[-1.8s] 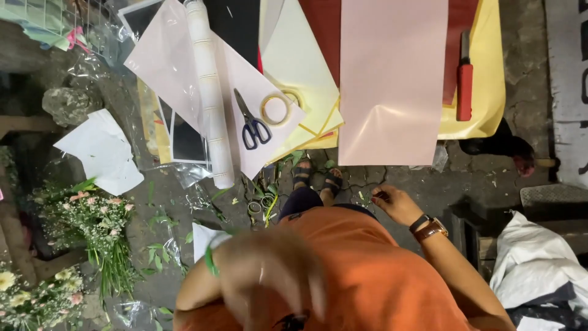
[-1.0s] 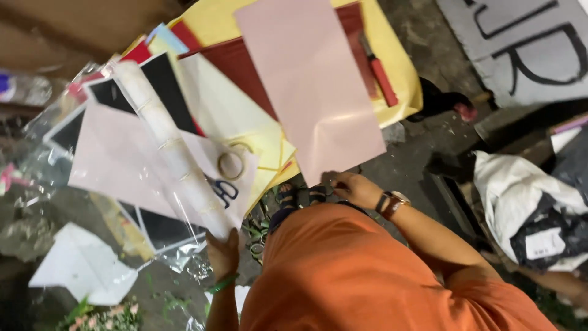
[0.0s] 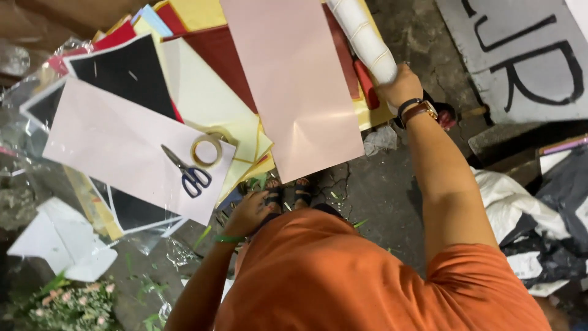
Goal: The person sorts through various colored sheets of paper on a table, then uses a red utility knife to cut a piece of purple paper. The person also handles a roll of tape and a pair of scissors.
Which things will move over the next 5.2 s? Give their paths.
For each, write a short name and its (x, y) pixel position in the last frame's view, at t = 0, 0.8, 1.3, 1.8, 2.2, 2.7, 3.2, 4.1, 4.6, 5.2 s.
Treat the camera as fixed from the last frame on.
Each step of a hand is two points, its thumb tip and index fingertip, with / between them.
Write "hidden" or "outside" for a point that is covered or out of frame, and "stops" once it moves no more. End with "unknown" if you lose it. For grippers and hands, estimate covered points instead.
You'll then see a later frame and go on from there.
white checked paper roll: (362, 37) (343, 4) stops
blue-handled scissors: (187, 172) (187, 172) (187, 172) (183, 172) (233, 124) (349, 87) (345, 73) (326, 74) stops
roll of tape: (206, 151) (206, 151) (206, 151) (194, 161) (230, 138) (348, 83) (345, 71) (330, 70) stops
pink paper sheet: (294, 85) (294, 85) (294, 85) (294, 85) (294, 85) (298, 72) (273, 65) (187, 135) (179, 136) (145, 165)
pale pink paper sheet: (136, 150) (136, 150) (136, 150) (136, 150) (136, 150) (136, 150) (136, 150) (136, 150) (128, 160) (48, 175)
clear plastic wrapper: hidden hidden hidden hidden hidden hidden hidden hidden (105, 160) (60, 179)
left hand: (272, 207)/(268, 190) (205, 195)/(200, 189) (201, 183)/(175, 168) (195, 188)/(168, 169) (201, 172)/(191, 155) (271, 81)/(250, 69) (241, 76)/(234, 74) (178, 157)/(179, 158) (140, 182)/(129, 171) (108, 200)/(80, 192)
right hand: (378, 87)/(395, 72) (313, 114)/(310, 103) (212, 182)/(202, 172) (183, 173)/(192, 162) (229, 141)/(233, 125) (350, 92)/(353, 81) (351, 71)/(353, 62) (218, 134)/(218, 121) (213, 189)/(195, 177) (180, 184)/(162, 185)

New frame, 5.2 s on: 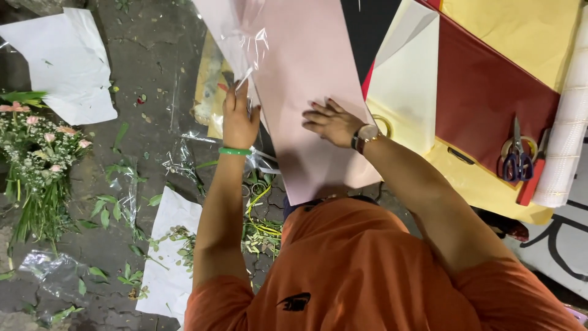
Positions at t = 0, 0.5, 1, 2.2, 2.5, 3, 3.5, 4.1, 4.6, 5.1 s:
pink paper sheet: (308, 97) (303, 89) (303, 89) (408, 95) (404, 97) (375, 95) (328, 75) (319, 79) (349, 70) (473, 26)
pale pink paper sheet: (223, 32) (207, 22) (223, 27) (357, 31) (361, 37) (326, 12) (265, 2) (248, 6) outside hidden
black sheet with white border: (367, 32) (367, 32) (367, 32) (367, 32) (367, 32) (284, 78) (256, 28) (372, 30) (403, 26) (569, 44)
clear plastic wrapper: (241, 51) (231, 51) (196, 69) (247, 184) (229, 183) (188, 166) stops
left hand: (256, 104)/(246, 78) (267, 122)/(247, 92) (220, 134)/(198, 112) (274, 206)/(280, 205) (212, 195)/(210, 196) (280, 79)/(254, 62) (281, 72)/(267, 83) (287, 119)/(273, 107) (308, 98)/(301, 82) (357, 92)/(331, 48)
right hand: (320, 138)/(304, 126) (340, 91)/(355, 68) (346, 105)/(351, 92) (437, 126)/(440, 128) (433, 130)/(439, 129) (403, 109)/(407, 102) (356, 99)/(362, 92) (357, 99)/(372, 93) (379, 91)/(378, 82) (457, 105)/(502, 83)

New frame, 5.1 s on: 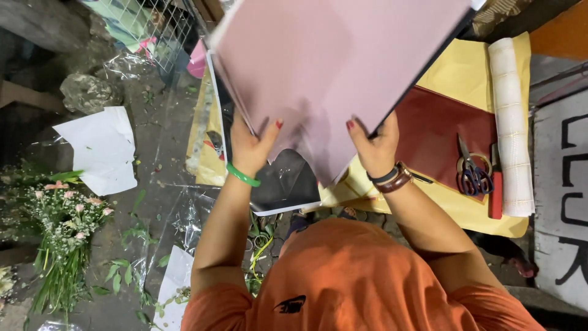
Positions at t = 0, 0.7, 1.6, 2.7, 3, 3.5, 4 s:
pink paper sheet: (331, 69) (304, 99) (362, 149) (256, 122) (254, 117) stops
black sheet with white border: (423, 72) (386, 68) hidden hidden hidden hidden hidden
bright red paper sheet: hidden (304, 71) (304, 71) (304, 71) (301, 80) (322, 100) (369, 126)
left hand: (280, 125)/(254, 98) (272, 113)/(269, 107) (261, 148)/(264, 146) (240, 159)/(217, 152) (235, 159)/(222, 151) (267, 162)/(255, 144) (278, 170)/(283, 159)
right hand: (347, 122)/(369, 101) (349, 117)/(352, 114) (398, 163)/(395, 151) (311, 127)/(312, 122) (321, 122)/(327, 116) (364, 87)/(361, 71) (410, 131)/(408, 121)

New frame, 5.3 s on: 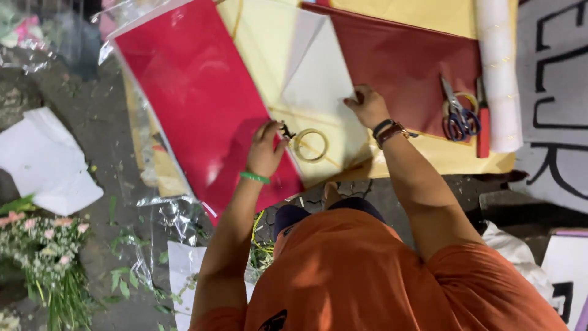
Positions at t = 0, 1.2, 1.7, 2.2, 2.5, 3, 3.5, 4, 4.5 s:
white sheet with gold border: (322, 83) (355, 62) (335, 74) (344, 19) (319, 96) (345, 93) (355, 100) (376, 83) (288, 111)
maroon sheet with gold border: (404, 74) hidden (508, 38) (398, 115) (448, 63) (448, 93) (441, 67) (408, 55) (291, 106)
clear plastic sleeve: (204, 106) (204, 106) (204, 106) (204, 106) (204, 106) (204, 106) (204, 106) (215, 126) (169, 109)
left hand: (286, 141)/(282, 124) (347, 7)/(335, 11) outside (355, 64)/(370, 17) (378, 127)/(378, 106) (385, 143)/(395, 117) (304, 144)/(302, 131) (246, 163)/(247, 158) (189, 167)/(187, 160)

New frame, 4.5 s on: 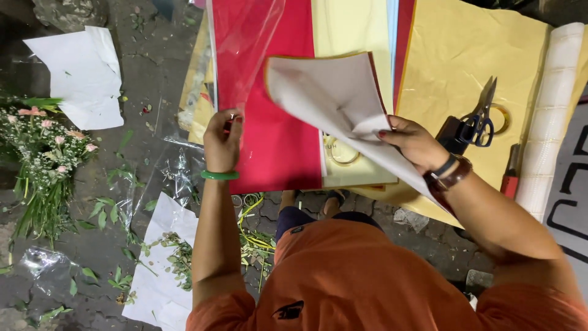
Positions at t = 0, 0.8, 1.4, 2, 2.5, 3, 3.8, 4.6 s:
white sheet with gold border: (345, 106) (294, 97) (262, 85) (251, 79) stops
maroon sheet with gold border: (379, 85) (328, 38) (314, 117) hidden hidden hidden hidden hidden
cream sheet with gold border: (349, 32) (349, 32) (349, 32) (349, 32) (371, 75) (470, 111) (440, 130) (319, 106)
clear plastic sleeve: (241, 60) (234, 61) (258, 73) (258, 73) (258, 73) (258, 73) (262, 89) (235, 84)
left hand: (236, 118)/(237, 111) (261, 126)/(264, 110) (289, 147)/(287, 125) (329, 154)/(332, 140) (331, 152)/(331, 136) (342, 145)/(340, 126) (287, 148)/(288, 148) (235, 120)/(238, 118)
right hand: (383, 135)/(375, 123) (323, 98)/(323, 87) (300, 83)/(306, 78) (375, 111)/(390, 102) (383, 108)/(384, 92) (484, 122)/(488, 108) (474, 160)/(470, 130) (360, 122)/(358, 105)

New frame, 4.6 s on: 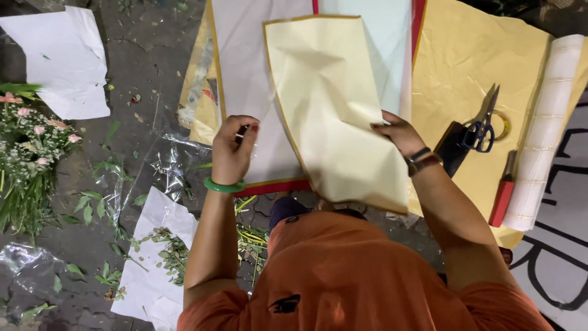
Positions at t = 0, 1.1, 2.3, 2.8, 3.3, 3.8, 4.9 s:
roll of tape: (357, 153) (357, 153) (337, 207) (185, 189) (181, 293) (391, 219) hidden
cream sheet with gold border: (333, 110) (267, 88) stops
white sheet with gold border: (386, 51) (370, 87) (493, 176) (559, 190) outside (544, 185) (520, 231)
clear plastic wrapper: (390, 64) (390, 64) (420, 187) (307, 190) (212, 223) (246, 232) (246, 232)
clear plastic sleeve: (243, 83) (259, 83) (259, 83) (259, 83) (259, 83) (259, 83) (266, 113)
left hand: (251, 126)/(255, 123) (347, 156)/(346, 146) (326, 193)/(328, 183) (194, 201)/(185, 193) (164, 287)/(152, 289) (390, 234)/(382, 230) (287, 157)/(283, 151)
right hand: (372, 128)/(369, 109) (393, 126)/(414, 119) (549, 179)/(547, 174) unknown

